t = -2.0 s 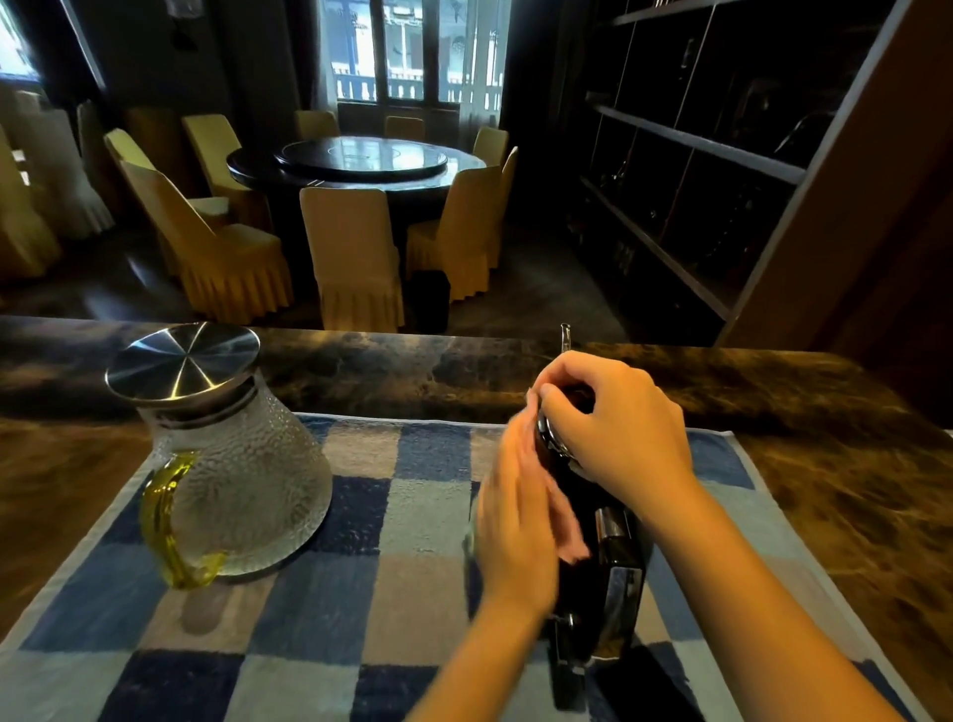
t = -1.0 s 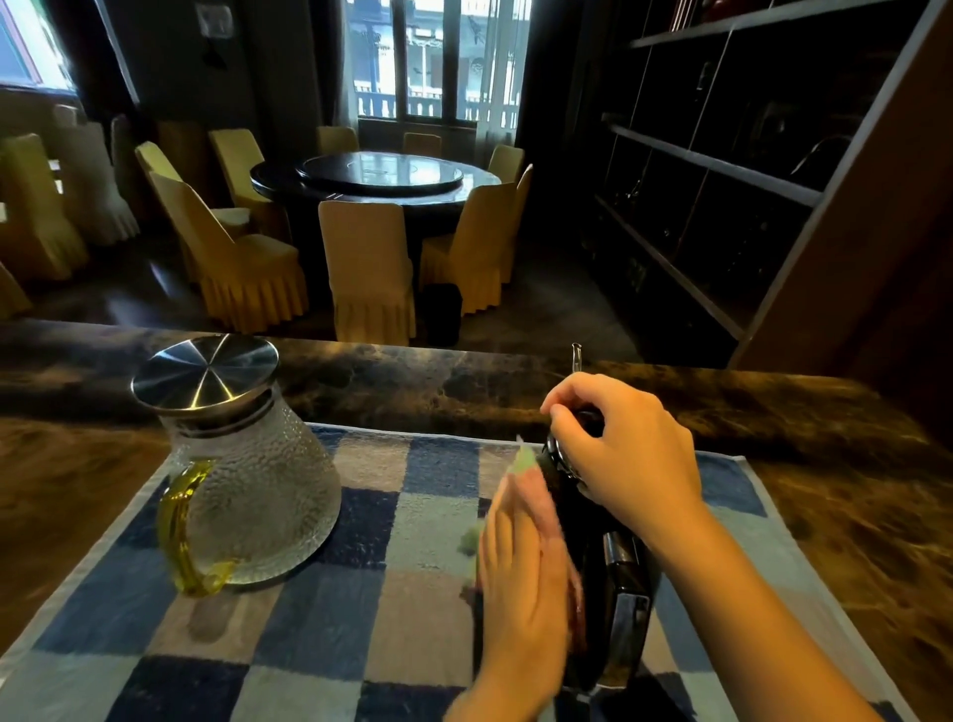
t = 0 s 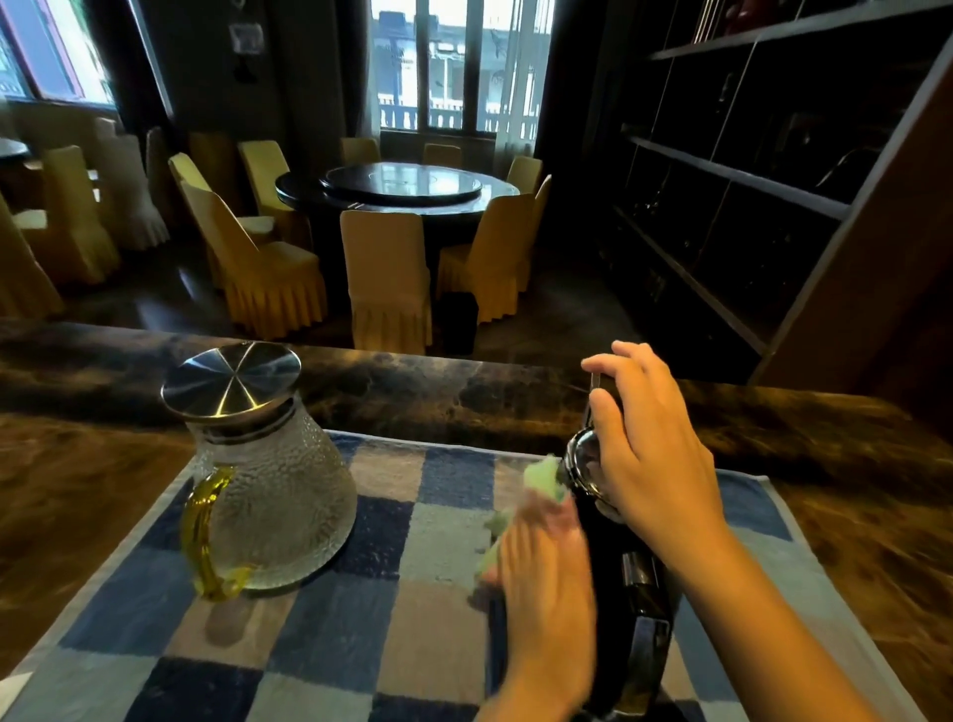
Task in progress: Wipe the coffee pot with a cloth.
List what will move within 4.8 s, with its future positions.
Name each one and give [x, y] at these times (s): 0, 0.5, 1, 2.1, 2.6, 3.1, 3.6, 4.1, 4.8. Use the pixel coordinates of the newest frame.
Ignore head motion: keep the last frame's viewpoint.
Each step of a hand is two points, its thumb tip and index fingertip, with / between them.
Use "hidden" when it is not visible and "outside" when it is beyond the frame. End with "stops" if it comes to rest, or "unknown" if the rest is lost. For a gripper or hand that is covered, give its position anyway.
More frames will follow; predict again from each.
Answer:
pink and green cloth: [536, 509] [534, 494] [532, 478] [438, 510] [441, 416] [511, 539] [557, 555] [558, 571] [550, 610]
left hand: [572, 506]/[561, 478] [593, 410]/[623, 416] [599, 442]/[608, 418] [406, 439]/[487, 421] [380, 453]/[450, 431] [541, 505]/[555, 484] [572, 521]/[515, 462] [584, 540]/[545, 464] [610, 621]/[533, 489]
right hand: [599, 384]/[580, 361] [608, 376]/[599, 354] [606, 376]/[596, 354] [449, 475]/[445, 445] [430, 469]/[432, 455] [542, 432]/[553, 436] [563, 409]/[563, 436] [569, 407]/[567, 435] [571, 407]/[566, 433]

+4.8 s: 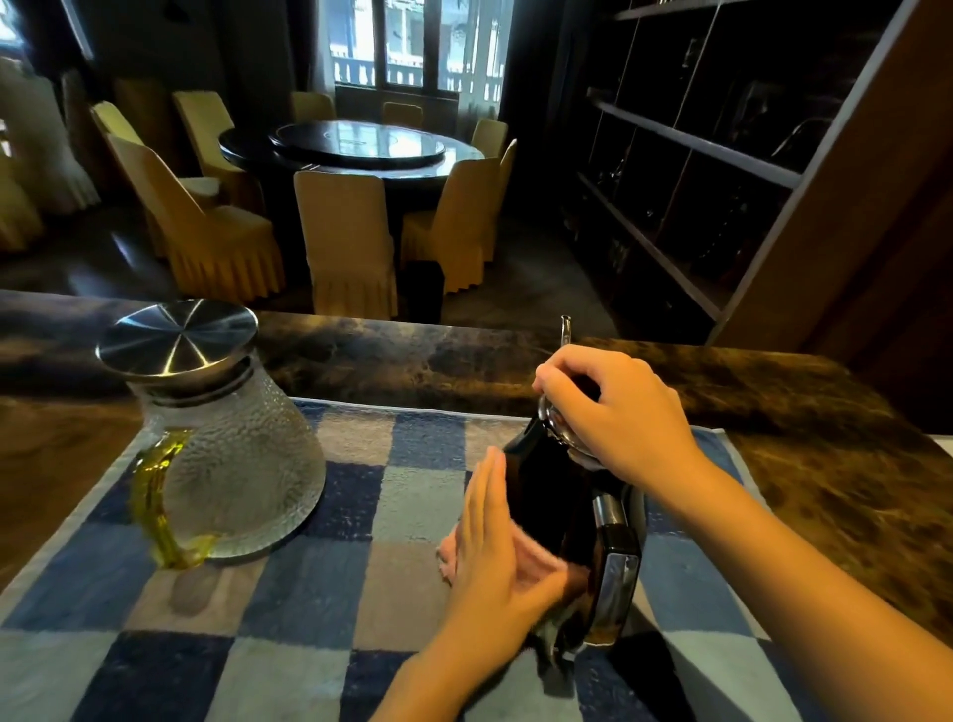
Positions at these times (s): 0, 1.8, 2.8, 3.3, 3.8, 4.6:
pink and green cloth: [524, 558] [536, 509] [641, 584] [643, 515] [641, 570] [686, 633]
left hand: [581, 565]/[506, 444] [544, 423]/[538, 396] [663, 560]/[686, 503] [639, 508]/[633, 477] [554, 528]/[664, 567] [719, 600]/[646, 611]
right hand: [543, 360]/[538, 388] [551, 366]/[541, 374] [554, 347]/[540, 357] [550, 360]/[537, 375] [559, 356]/[543, 383] [556, 356]/[540, 382]

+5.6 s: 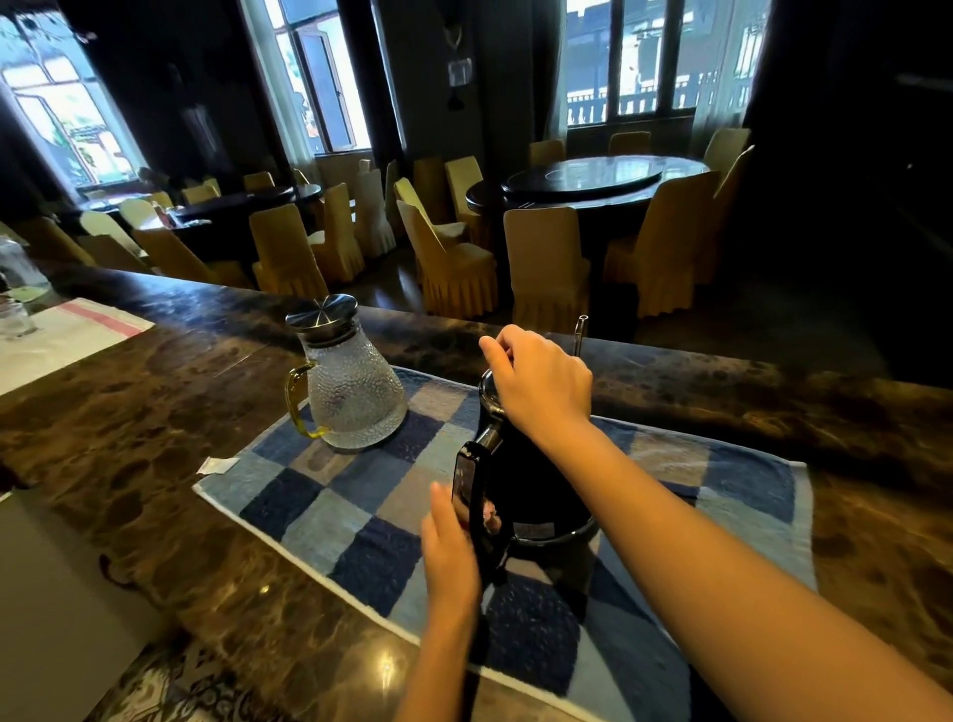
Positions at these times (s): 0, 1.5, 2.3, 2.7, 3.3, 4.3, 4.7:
pink and green cloth: [488, 517] [446, 557] [467, 464] [463, 472] [563, 439] [561, 370] [540, 364]
left hand: [443, 481]/[487, 500] [387, 484]/[426, 481] [454, 481]/[487, 491] [469, 503]/[490, 513] [535, 374]/[484, 343] [554, 384]/[457, 326] [551, 383]/[463, 337]
right hand: [483, 333]/[494, 359] [493, 355]/[490, 346] [476, 457]/[455, 440] [465, 476]/[449, 462] [572, 397]/[549, 372] [500, 343]/[505, 366] [506, 338]/[501, 366]

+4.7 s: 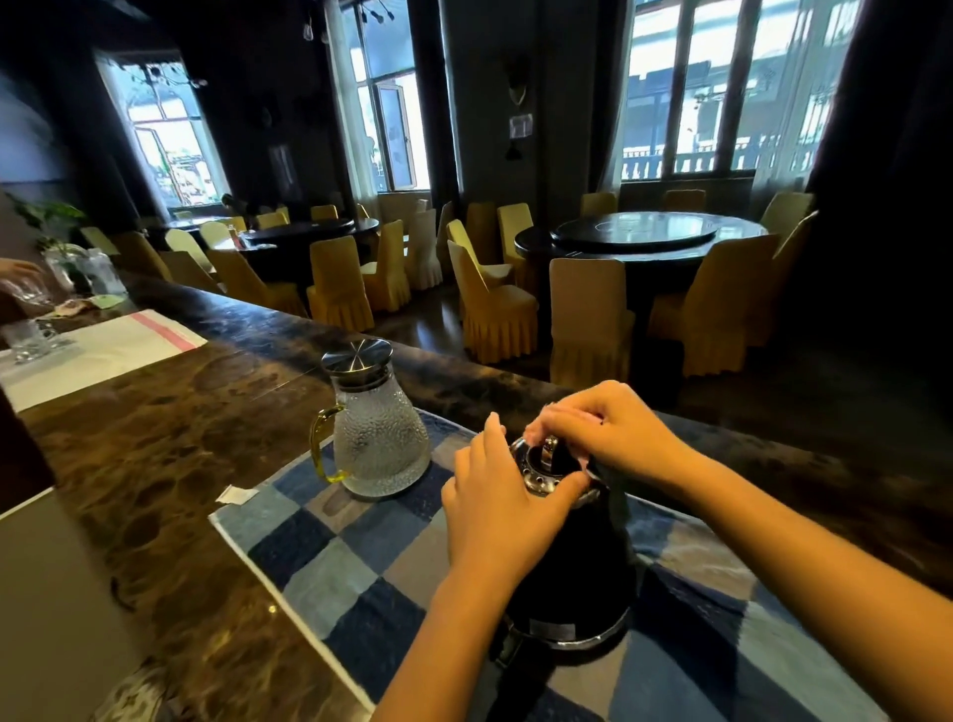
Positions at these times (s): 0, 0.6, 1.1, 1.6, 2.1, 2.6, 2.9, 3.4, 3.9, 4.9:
pink and green cloth: [573, 444] [606, 491] [596, 471] [573, 454] [597, 461] [620, 501] [625, 523] [661, 440] [604, 470] [615, 482]
left hand: [584, 467]/[494, 403] [531, 469]/[549, 425] [532, 462]/[552, 423] [529, 459]/[549, 425] [577, 454]/[584, 450] [571, 432]/[574, 417] [567, 432]/[574, 415] [570, 432]/[573, 416] [572, 432]/[574, 416] [580, 434]/[583, 419]
right hand: [539, 412]/[531, 440] [584, 474]/[566, 450] [575, 444]/[553, 441] [558, 450]/[544, 428] [578, 429]/[559, 413] [599, 450]/[578, 459] [593, 485]/[581, 487] [685, 426]/[670, 424] [589, 470]/[579, 471] [586, 481]/[582, 484]

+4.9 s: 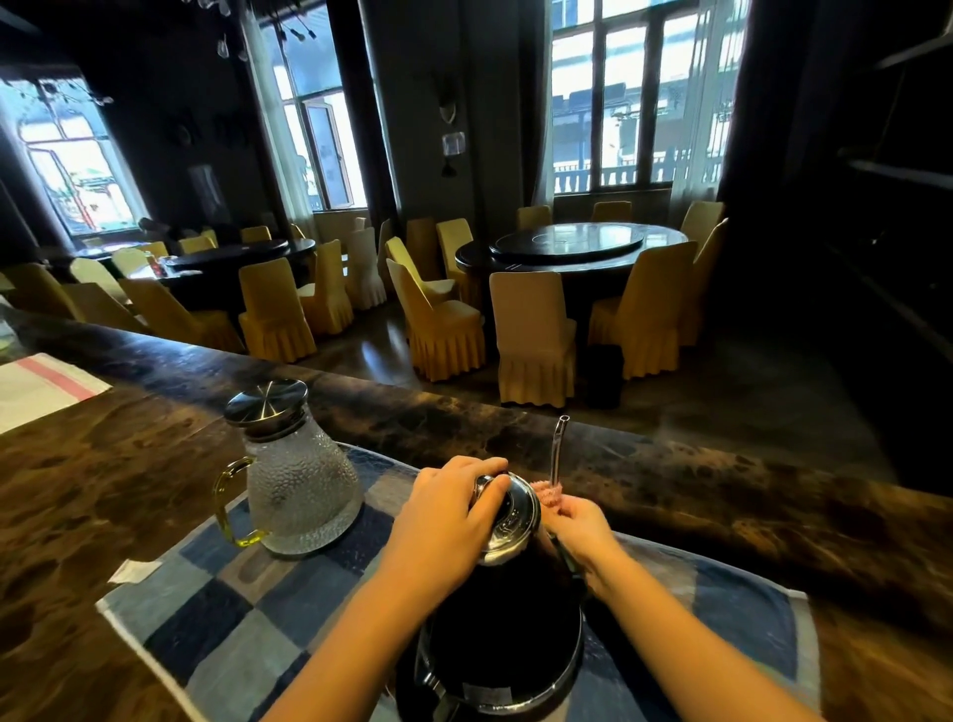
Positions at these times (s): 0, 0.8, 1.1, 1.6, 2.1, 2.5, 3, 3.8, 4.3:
pink and green cloth: [552, 509] [557, 441] [557, 506] [559, 508] [561, 507] [544, 493] [536, 474] [537, 588] [531, 581]
left hand: [504, 473]/[508, 453] [509, 475]/[514, 452] [510, 476]/[514, 455] [515, 473]/[518, 450] [513, 473]/[518, 448] [513, 471]/[521, 445] [514, 463]/[522, 449] [496, 446]/[500, 471] [485, 439]/[506, 457]
right hand: [523, 511]/[519, 515] [557, 430]/[546, 435] [538, 502]/[529, 509] [536, 486]/[520, 495] [539, 507]/[534, 523] [541, 463]/[500, 461] [526, 462]/[492, 455] [542, 541]/[540, 482] [542, 501]/[517, 457]

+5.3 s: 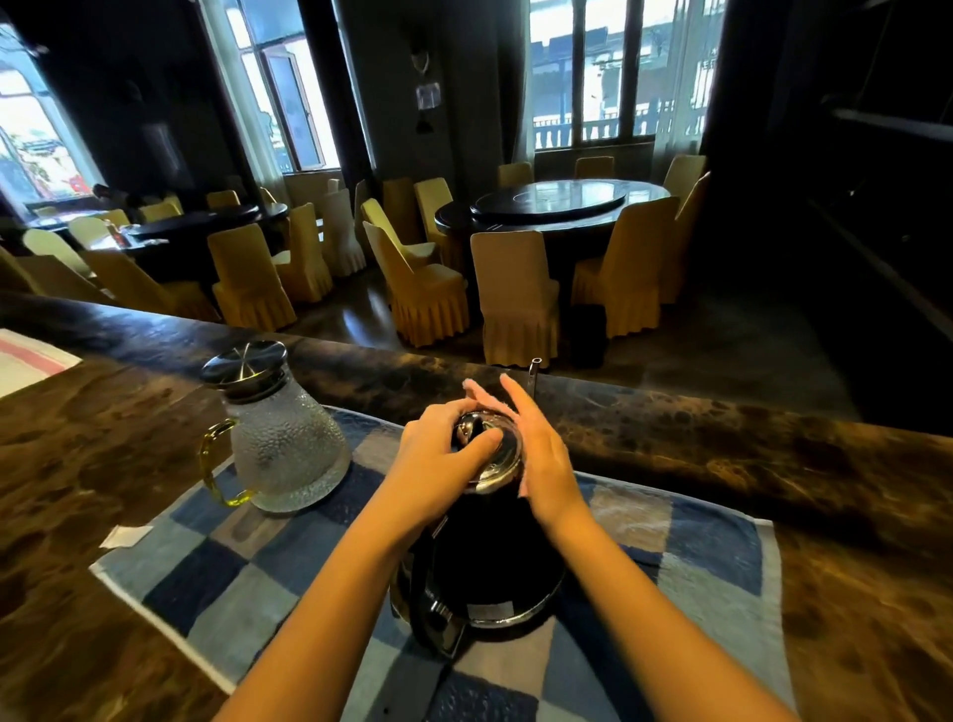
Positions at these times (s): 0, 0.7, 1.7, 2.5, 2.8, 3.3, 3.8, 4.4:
pink and green cloth: [521, 473] [540, 514] [488, 494] [528, 560] [467, 510] [362, 424] [426, 513] [467, 412]
left hand: [498, 427]/[488, 393] [492, 459]/[492, 409] [498, 457]/[503, 427] [496, 449]/[503, 417] [478, 452]/[492, 416] [324, 357]/[395, 349] [418, 435]/[458, 425] [466, 402]/[482, 402]
right hand: [516, 403]/[490, 378] [543, 463]/[516, 452] [506, 474]/[531, 433] [562, 520]/[550, 484] unknown

